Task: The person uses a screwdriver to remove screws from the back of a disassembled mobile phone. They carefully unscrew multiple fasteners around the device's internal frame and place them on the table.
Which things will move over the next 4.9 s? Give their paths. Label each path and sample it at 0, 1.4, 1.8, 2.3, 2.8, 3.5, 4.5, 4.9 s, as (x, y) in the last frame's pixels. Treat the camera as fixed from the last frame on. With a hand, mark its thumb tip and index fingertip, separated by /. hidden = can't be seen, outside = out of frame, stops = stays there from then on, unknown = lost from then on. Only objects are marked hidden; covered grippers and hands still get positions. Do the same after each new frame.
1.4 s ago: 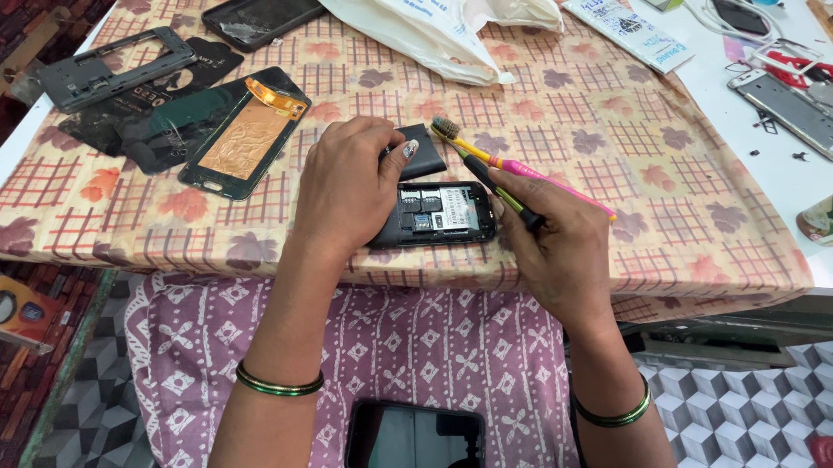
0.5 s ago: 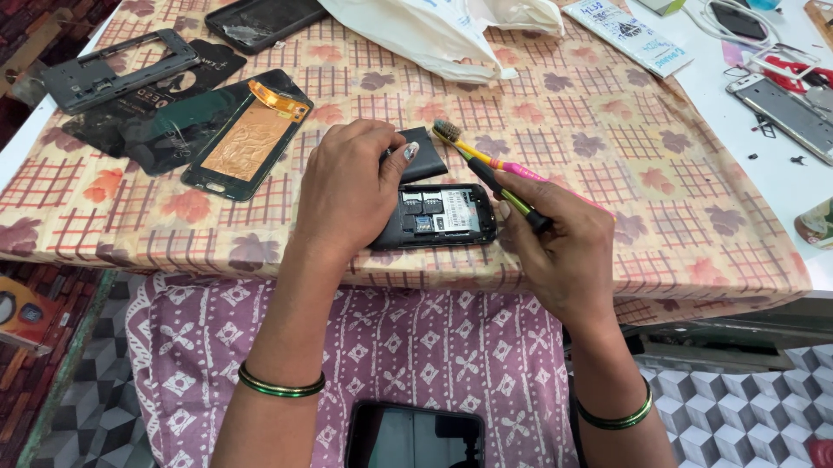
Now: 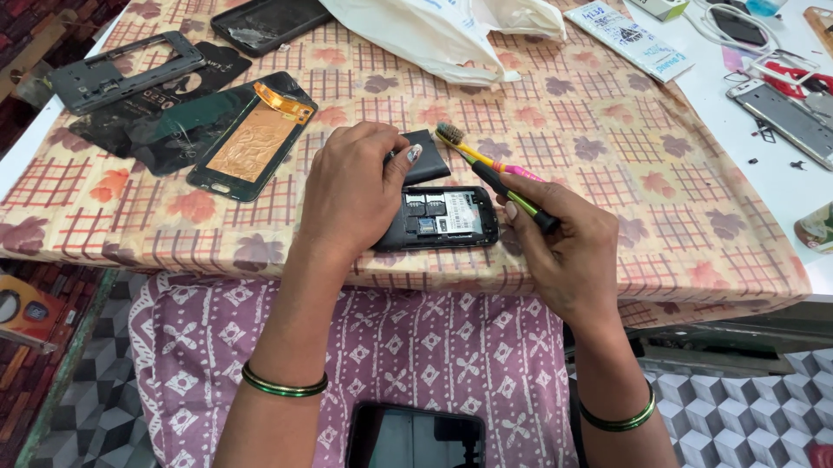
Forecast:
black and green precision screwdriver: (509, 194) (512, 189) (514, 186) (517, 185) (517, 185) (518, 185) (541, 191) (585, 208)
left hand: (411, 153)/(401, 151) (415, 147)/(406, 148) (416, 146)/(407, 146) (419, 145)/(409, 144) (418, 145)/(409, 144) (419, 144)/(411, 144) (420, 146)/(412, 145) (467, 195)/(457, 168)
right hand: (510, 205)/(507, 173) (511, 199)/(509, 168) (515, 197)/(513, 166) (520, 197)/(516, 164) (518, 197)/(516, 163) (523, 196)/(518, 162) (551, 200)/(543, 173) (608, 217)/(595, 192)

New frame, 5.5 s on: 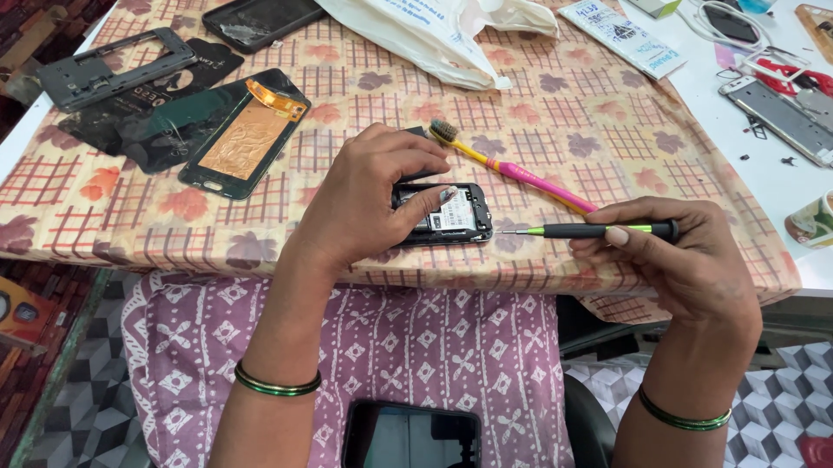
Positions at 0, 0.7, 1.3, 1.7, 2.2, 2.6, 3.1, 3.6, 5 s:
black and green precision screwdriver: (588, 230) (586, 230) (584, 232) (582, 230) (657, 193) (622, 199) (542, 169) (565, 175) (531, 172)
left hand: (443, 195)/(444, 171) (448, 197)/(449, 175) (463, 249)/(476, 233) (460, 252)/(473, 236) (455, 254)/(473, 234) (456, 192)/(470, 166) (450, 180)/(452, 156) (459, 186)/(455, 170) (552, 173)/(522, 167)
right hand: (619, 232)/(599, 219) (613, 232)/(596, 216) (613, 234)/(592, 219) (612, 233)/(594, 217) (687, 192)/(671, 188) (630, 191)/(626, 193) (535, 193)/(539, 178) (530, 191)/(533, 182) (518, 208)/(512, 211)

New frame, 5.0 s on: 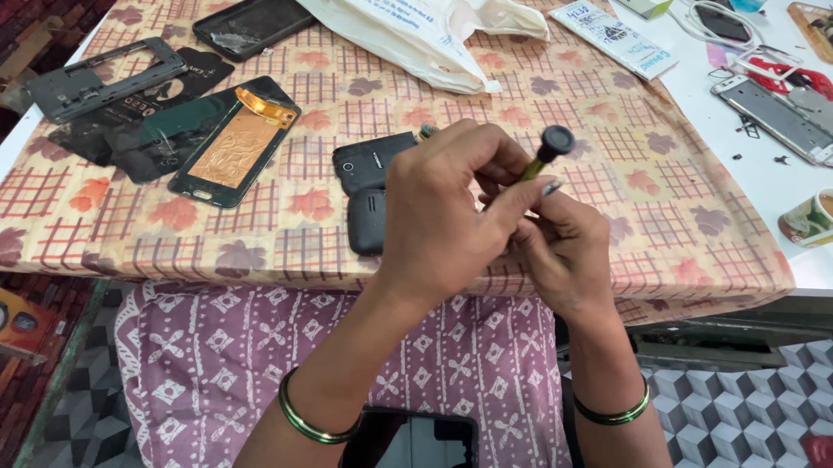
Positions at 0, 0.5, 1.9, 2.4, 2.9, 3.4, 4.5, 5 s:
black and green precision screwdriver: (526, 177) (529, 179) (526, 189) (523, 190) (514, 187) (512, 187) (528, 193) (541, 193)
left hand: (546, 178)/(516, 172) (551, 191)/(530, 166) (526, 201)/(523, 182) (534, 200)/(520, 181) (526, 199)/(513, 177) (532, 196)/(515, 178) (474, 336)/(459, 291) (479, 395)/(463, 355)
right hand: (513, 211)/(507, 215) (513, 214)/(516, 202) (507, 222)/(505, 207) (506, 221)/(508, 210) (510, 228)/(506, 194) (509, 225)/(502, 203) (496, 219)/(503, 197) (507, 216)/(503, 182)

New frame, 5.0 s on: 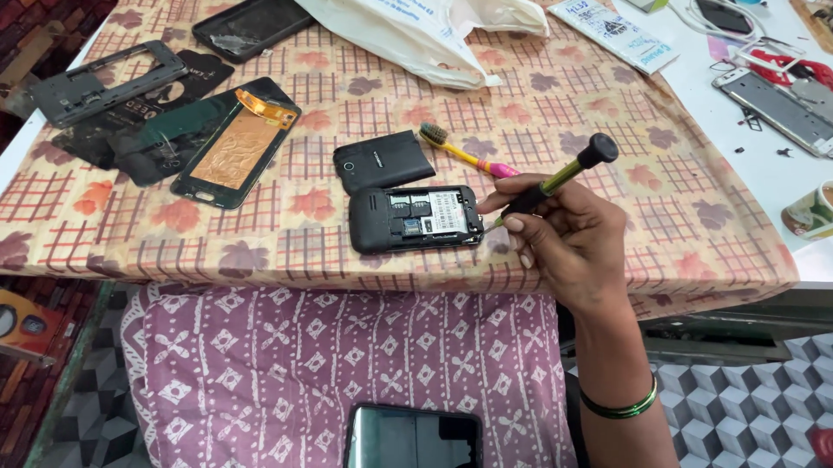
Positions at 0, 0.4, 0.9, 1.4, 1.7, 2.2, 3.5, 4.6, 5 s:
black and green precision screwdriver: (543, 190) (542, 193) (551, 192) (534, 197) (535, 196) (518, 180) (551, 184) (544, 174) (539, 179)
left hand: (483, 391)/(467, 351) (486, 409)/(467, 367) (487, 392)/(462, 352) (486, 286)/(452, 243) (553, 235)/(517, 183) (516, 188)/(513, 171) (442, 258)/(432, 187) (445, 250)/(438, 187) (442, 248)/(436, 186)
right hand: (509, 213)/(505, 179) (529, 204)/(498, 180) (531, 200)/(522, 178) (520, 203)/(511, 197) (515, 207)/(520, 199) (507, 216)/(502, 202) (522, 204)/(517, 183) (513, 193)/(514, 176) (508, 198)/(513, 185)

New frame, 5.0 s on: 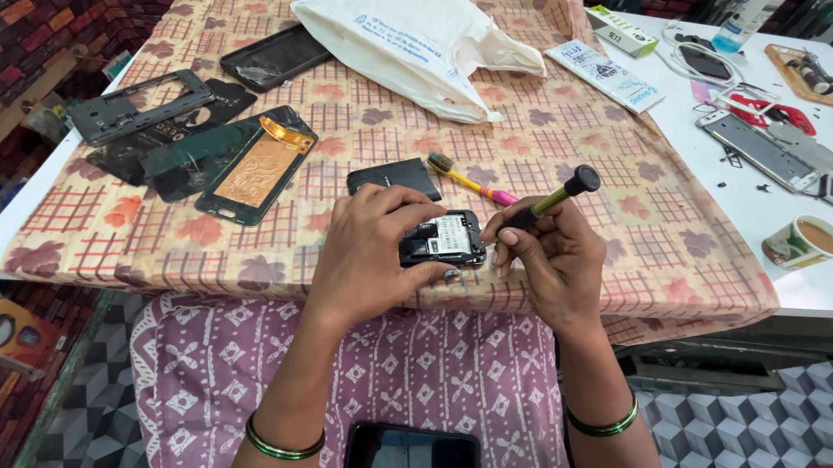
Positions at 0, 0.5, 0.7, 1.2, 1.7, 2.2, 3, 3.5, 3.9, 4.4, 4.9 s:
black and green precision screwdriver: (535, 211) (535, 204) (536, 203) (532, 203) (528, 203) (533, 210) (546, 220) (582, 209) (540, 209) (507, 208) (503, 207)
left hand: (442, 272)/(439, 213) (445, 272)/(440, 213) (446, 272)/(440, 213) (444, 271)/(440, 214) (445, 272)/(440, 213) (448, 270)/(442, 211) (450, 271)/(444, 212) (455, 274)/(433, 208) (458, 276)/(429, 210) stops
right hand: (506, 227)/(510, 215) (509, 222)/(510, 209) (510, 220)/(511, 206) (506, 222)/(501, 195) (525, 211)/(502, 181) (516, 219)/(519, 212) (514, 227)/(534, 214) (562, 208)/(579, 203) (542, 210)/(531, 192) (512, 218)/(511, 198) (508, 219)/(506, 199)

